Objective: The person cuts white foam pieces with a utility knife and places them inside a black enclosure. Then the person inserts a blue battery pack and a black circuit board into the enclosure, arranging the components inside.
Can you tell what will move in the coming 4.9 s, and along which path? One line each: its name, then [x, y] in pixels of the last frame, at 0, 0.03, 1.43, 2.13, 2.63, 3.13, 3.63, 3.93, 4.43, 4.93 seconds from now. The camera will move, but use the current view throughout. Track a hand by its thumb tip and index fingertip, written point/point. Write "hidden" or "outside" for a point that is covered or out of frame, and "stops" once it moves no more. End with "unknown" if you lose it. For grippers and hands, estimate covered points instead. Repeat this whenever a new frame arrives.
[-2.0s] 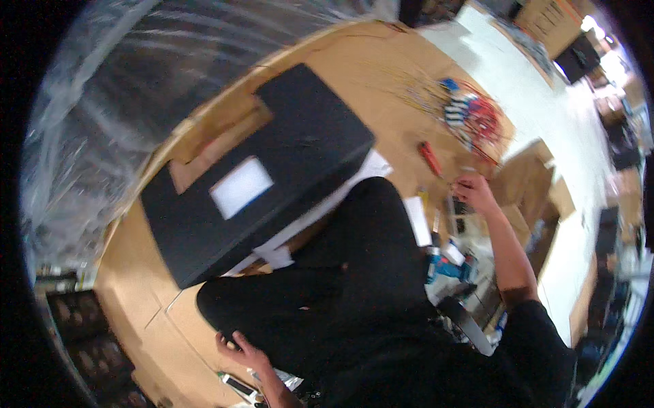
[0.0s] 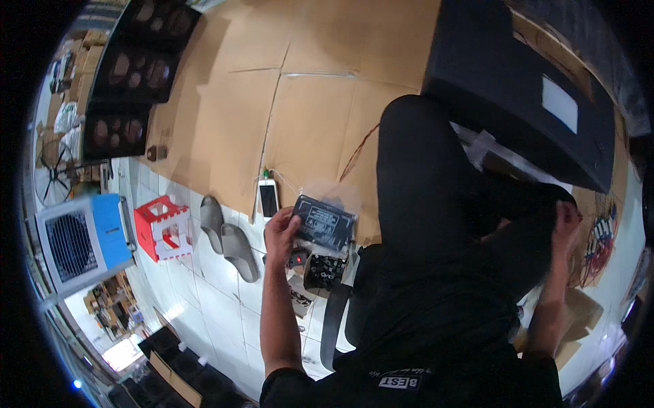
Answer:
black plate with white warning text: [323, 223] [321, 228] [419, 205] [420, 204] [431, 206] [450, 203] [440, 209] [434, 201] [417, 209] [425, 224]
clear plastic bag: [327, 216] [325, 221] [419, 203] [419, 203] [428, 209] [448, 212] [421, 213] [403, 197] [393, 205] [342, 198]
left hand: [302, 219]/[300, 211] [299, 219]/[297, 210] [547, 323]/[578, 300] [566, 336]/[600, 311] [425, 206]/[413, 177] [450, 226]/[441, 228] [434, 212]/[430, 221] [368, 183]/[377, 177] [419, 214]/[407, 200] [359, 193]/[343, 178]
right hand: [561, 205]/[562, 204] [551, 202]/[551, 200] [443, 196]/[436, 198] [444, 201]/[438, 198] [451, 200]/[444, 202] [469, 199]/[458, 192] [475, 205]/[464, 194] [472, 204]/[462, 195] [450, 220]/[443, 218] [468, 246]/[470, 233]

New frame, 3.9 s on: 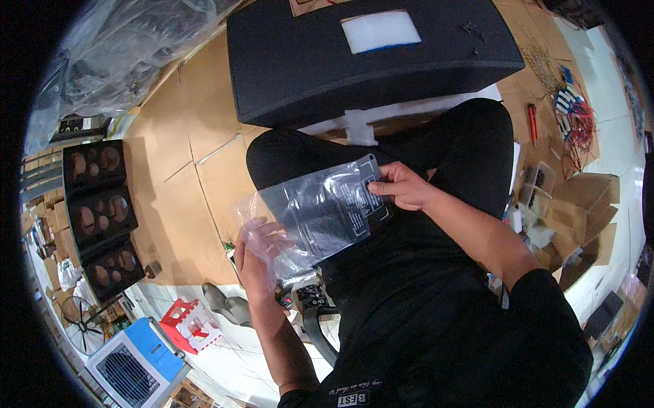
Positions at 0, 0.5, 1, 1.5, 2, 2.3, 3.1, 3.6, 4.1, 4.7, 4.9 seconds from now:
black plate with white warning text: [342, 202] [327, 218] [328, 231] [352, 238] [370, 209] hidden hidden [445, 273] [439, 206] [371, 16] [378, 12]
clear plastic bag: [301, 219] [303, 228] [263, 244] [243, 247] [221, 241] [473, 166] [578, 267] [578, 267] hidden hidden hidden
left hand: [249, 233]/[263, 220] [316, 228]/[304, 220] [266, 236]/[252, 229] [254, 251]/[247, 247] [227, 242]/[219, 228] [492, 209]/[489, 177] [576, 280]/[583, 251] [476, 284]/[500, 243] [351, 163]/[349, 145] [298, 24]/[308, 51] [314, 29]/[322, 47]
right hand: [370, 187]/[359, 183] [346, 217]/[344, 217] [359, 238]/[351, 227] [383, 230]/[374, 229] [383, 240]/[370, 230] [403, 250]/[401, 240] [474, 233]/[486, 222] [465, 260]/[457, 244] [526, 214]/[526, 152] [423, 21]/[427, 24] [425, 9]/[428, 18]

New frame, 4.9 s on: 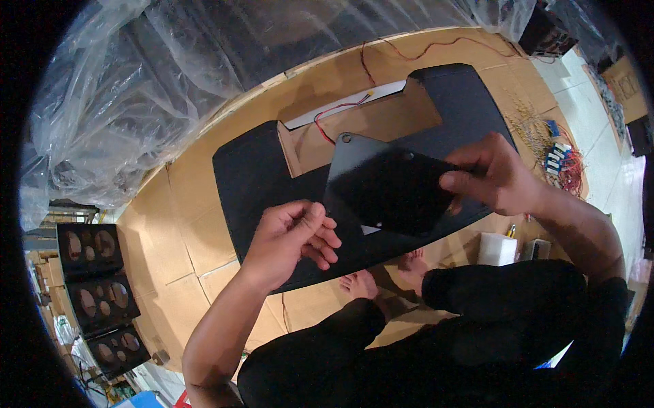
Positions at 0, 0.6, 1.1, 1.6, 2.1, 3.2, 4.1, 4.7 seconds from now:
black plate with white warning text: [388, 187] [393, 202] [387, 210] [387, 190] [387, 192] [385, 204] [384, 200] [383, 198]
left hand: [316, 207]/[325, 224] [372, 252]/[355, 215] [374, 256]/[366, 227] [363, 234]/[363, 196] [360, 233]/[360, 194] [364, 252]/[364, 212] [363, 200]/[353, 156] [357, 193]/[352, 147]
right hand: [443, 186]/[444, 190] [460, 210]/[436, 190] [451, 223]/[428, 203] [440, 217]/[430, 175] [420, 260]/[397, 215] [435, 226]/[425, 196] [436, 218]/[421, 191] [432, 204]/[425, 191]

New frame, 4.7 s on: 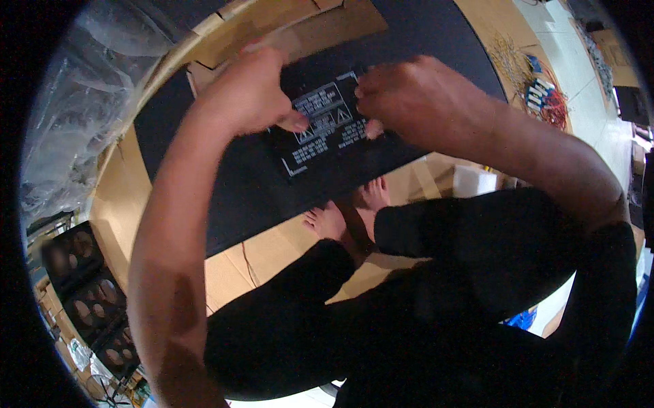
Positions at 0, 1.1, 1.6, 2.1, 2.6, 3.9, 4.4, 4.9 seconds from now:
black plate with white warning text: [322, 124] [331, 123] [313, 127] [298, 135] [320, 128] [311, 127] [307, 129] [300, 128]
left hand: [290, 122]/[282, 71] [309, 116]/[292, 65] [292, 124]/[283, 74] [278, 124]/[268, 76] [292, 125]/[281, 75] [302, 128]/[288, 82] [298, 129]/[282, 70] [293, 129]/[271, 75]
right hand: [384, 126]/[374, 111] [359, 201]/[298, 165] [330, 210]/[278, 162] [326, 162]/[299, 82] [349, 127]/[324, 55] [326, 119]/[323, 71] [445, 35]/[437, 22] [438, 80]/[436, 70]

